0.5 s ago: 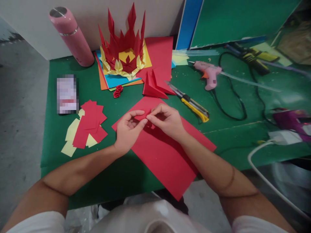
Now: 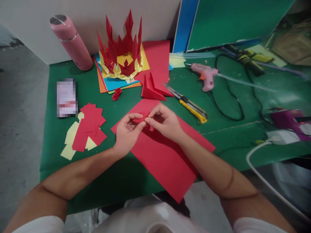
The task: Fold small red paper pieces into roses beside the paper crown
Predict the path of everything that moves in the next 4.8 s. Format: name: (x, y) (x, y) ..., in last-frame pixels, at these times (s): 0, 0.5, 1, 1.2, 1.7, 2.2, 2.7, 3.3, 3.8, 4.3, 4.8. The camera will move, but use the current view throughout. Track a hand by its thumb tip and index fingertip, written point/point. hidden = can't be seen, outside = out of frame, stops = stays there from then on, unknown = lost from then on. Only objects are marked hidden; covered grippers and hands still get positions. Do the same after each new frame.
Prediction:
left hand: (148, 121)/(141, 117) (148, 121)/(140, 117) (147, 120)/(140, 114) (146, 120)/(141, 114) (145, 120)/(134, 110) (145, 118)/(136, 112) (146, 119)/(139, 116) (145, 121)/(137, 114) (145, 119)/(136, 114) (147, 119)/(138, 115) (144, 119)/(146, 114)
right hand: (145, 120)/(151, 119) (146, 120)/(152, 117) (146, 119)/(152, 115) (146, 119)/(154, 115) (146, 121)/(150, 111) (143, 121)/(143, 109) (147, 117)/(145, 110) (145, 117)/(144, 111) (145, 120)/(146, 119) stops

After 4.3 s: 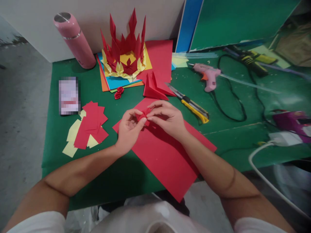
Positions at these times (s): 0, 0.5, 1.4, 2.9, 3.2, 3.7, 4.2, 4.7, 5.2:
small folded red paper piece: (144, 115) (145, 114) (146, 116) (144, 117) (143, 117) (144, 116) (146, 117) (149, 118) (150, 120)
left hand: (149, 118)/(140, 114) (146, 117)/(148, 113) (148, 117)/(138, 116) (150, 119)/(136, 115) (148, 118)/(135, 115) (149, 120)/(135, 114) (148, 118)/(135, 115) (149, 119)/(138, 115) (149, 120)/(137, 117)
right hand: (147, 117)/(147, 117) (146, 117)/(146, 118) (147, 117)/(155, 111) (148, 118)/(147, 118) (149, 119)/(145, 119) (151, 121)/(146, 120) (151, 118)/(149, 114) (149, 117)/(152, 121) (150, 119)/(153, 120)

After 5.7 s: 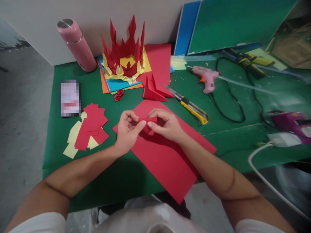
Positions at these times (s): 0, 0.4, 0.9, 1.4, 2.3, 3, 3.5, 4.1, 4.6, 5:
small folded red paper piece: (148, 122) (148, 116) (145, 116) (144, 115) (145, 115) (146, 117) (146, 116) (150, 117) (148, 119) (146, 120)
left hand: (147, 120)/(135, 119) (147, 118)/(134, 114) (145, 115)/(148, 114) (144, 114)/(146, 117) (149, 118)/(149, 115) (148, 116)/(147, 115) (150, 118)/(149, 116) (154, 123)/(146, 117) (150, 120)/(144, 118) (149, 118)/(142, 120)
right hand: (146, 122)/(151, 124) (148, 118)/(151, 120) (149, 120)/(145, 118) (147, 118)/(146, 119) (147, 116)/(152, 120) (149, 115)/(151, 116) (147, 118)/(154, 119) (149, 117)/(150, 108) (150, 116)/(152, 116) (149, 118)/(148, 120)

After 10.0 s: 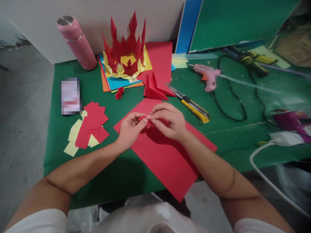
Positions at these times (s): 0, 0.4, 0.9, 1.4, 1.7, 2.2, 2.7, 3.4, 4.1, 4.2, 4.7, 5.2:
small folded red paper piece: (147, 119) (151, 120) (151, 121) (152, 122) (153, 123) (153, 121) (152, 120) (152, 120) (152, 121) (152, 121) (149, 119) (149, 117)
left hand: (151, 117)/(146, 117) (151, 118)/(147, 116) (150, 119)/(147, 117) (151, 119)/(149, 119) (152, 123)/(149, 121) (154, 125)/(149, 123) (150, 120)/(147, 116) (153, 119)/(146, 118) (152, 121)/(146, 121) (151, 120)/(146, 121) (149, 118)/(145, 118) (148, 116)/(143, 116)
right hand: (153, 119)/(148, 120) (152, 115)/(149, 116) (150, 118)/(149, 119) (150, 120)/(152, 119) (152, 121)/(155, 121) (153, 119)/(155, 118) (154, 117)/(155, 116) (153, 117)/(154, 117) (152, 120)/(153, 118) (151, 119)/(153, 118) (149, 119)/(154, 117) (150, 117)/(151, 115)

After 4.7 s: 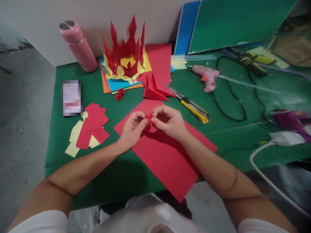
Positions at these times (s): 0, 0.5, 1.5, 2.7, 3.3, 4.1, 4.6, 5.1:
small folded red paper piece: (149, 120) (149, 118) (152, 118) (145, 112) (148, 114) (143, 111) (147, 114) (147, 116)
left hand: (149, 119)/(145, 118) (148, 117)/(143, 116) (151, 119)/(147, 116) (144, 110)/(140, 110) (146, 115)/(144, 113) (140, 111)/(141, 108) (139, 114)/(148, 110) (141, 115)/(148, 113)
right hand: (149, 120)/(154, 118) (150, 118)/(151, 115) (150, 120)/(155, 118) (151, 113)/(152, 113) (148, 117)/(153, 118) (154, 110)/(152, 115) (148, 116)/(151, 116) (149, 115)/(151, 117)

